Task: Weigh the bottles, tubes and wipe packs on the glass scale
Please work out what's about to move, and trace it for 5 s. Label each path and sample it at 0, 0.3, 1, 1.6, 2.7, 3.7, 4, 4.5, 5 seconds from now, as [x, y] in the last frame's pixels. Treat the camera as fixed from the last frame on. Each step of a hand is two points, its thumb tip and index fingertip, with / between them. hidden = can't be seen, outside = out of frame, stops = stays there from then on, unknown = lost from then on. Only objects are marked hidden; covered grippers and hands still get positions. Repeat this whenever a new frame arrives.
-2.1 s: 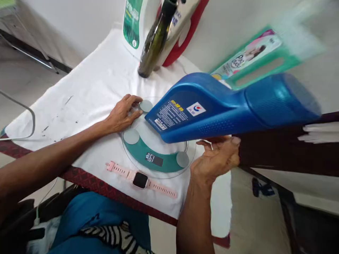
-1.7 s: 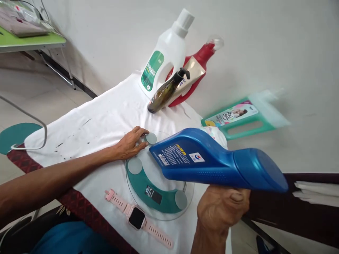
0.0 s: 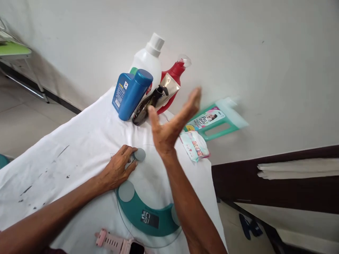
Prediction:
pack of wet wipes: [194, 145] [191, 144] [207, 154] [157, 175] [159, 176] [162, 177] [162, 152] [108, 118] [114, 119]
right hand: [150, 105]/[195, 85] [187, 140]/[211, 136] [200, 152]/[210, 156] [156, 197]/[172, 168] [214, 208]/[193, 214] [158, 186]/[167, 176] [156, 159]/[165, 153] [107, 128]/[118, 112] [227, 122]/[236, 129]

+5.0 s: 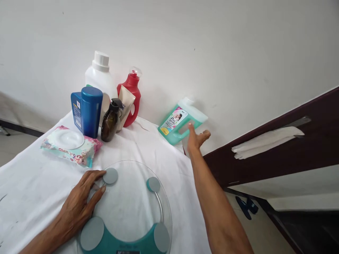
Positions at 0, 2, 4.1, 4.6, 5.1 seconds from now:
green Paodudu detergent jug: [181, 122] [179, 174] hidden outside [39, 146]
left hand: [103, 185]/[106, 174] [102, 190]/[105, 178] [104, 198]/[111, 184] [110, 199]/[110, 184] [109, 198]/[110, 182]
right hand: [188, 121]/[199, 126] [245, 228]/[196, 204] unknown

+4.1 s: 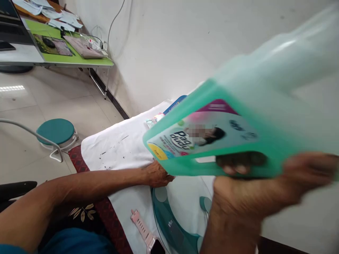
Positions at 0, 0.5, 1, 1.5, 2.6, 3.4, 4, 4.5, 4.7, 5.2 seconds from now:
green Paodudu detergent jug: hidden [174, 112] [183, 121] [187, 121] stops
dark olive pump bottle: [217, 126] [217, 126] [217, 126] [217, 126] [232, 136] [234, 215] [234, 211] stops
left hand: [173, 177]/[181, 172] [177, 181]/[178, 171] [177, 181]/[179, 170] [176, 178]/[182, 167] [176, 176]/[182, 167] [175, 175]/[180, 168] [181, 176]/[182, 168] stops

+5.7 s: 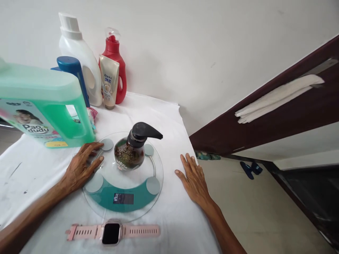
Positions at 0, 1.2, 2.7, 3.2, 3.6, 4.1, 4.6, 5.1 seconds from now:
dark olive pump bottle: [131, 150] [126, 155] hidden [166, 88] stops
beige Rejoice tube: [109, 81] [109, 81] [109, 81] [109, 77] [118, 96] [139, 137] [143, 134] [143, 134]
right hand: [176, 171]/[179, 156] [123, 150]/[131, 137] unknown

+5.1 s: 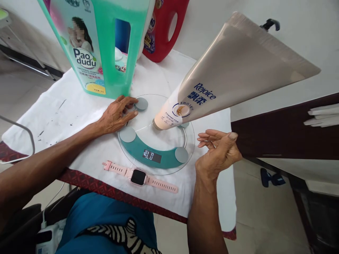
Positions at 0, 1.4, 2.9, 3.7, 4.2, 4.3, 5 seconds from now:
beige Rejoice tube: [222, 79] [213, 85] hidden [231, 26] stops
red OMO detergent bottle: [163, 28] [163, 28] [163, 28] outside [214, 6] [256, 15] [215, 88]
right hand: [236, 131]/[206, 132] [202, 116]/[207, 101] unknown

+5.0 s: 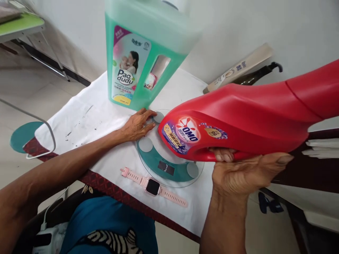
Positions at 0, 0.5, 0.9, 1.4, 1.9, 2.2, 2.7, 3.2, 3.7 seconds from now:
red OMO detergent bottle: [244, 120] [239, 115] [239, 115] [239, 115] [228, 124] [229, 125] [280, 94] [262, 86] [267, 74]
right hand: [300, 148]/[243, 161] [271, 167]/[228, 165] [245, 157]/[223, 164] [233, 154]/[218, 165] [324, 142]/[253, 130] [297, 148]/[246, 166] outside/[291, 116] [308, 80]/[267, 96] [264, 73]/[268, 79]

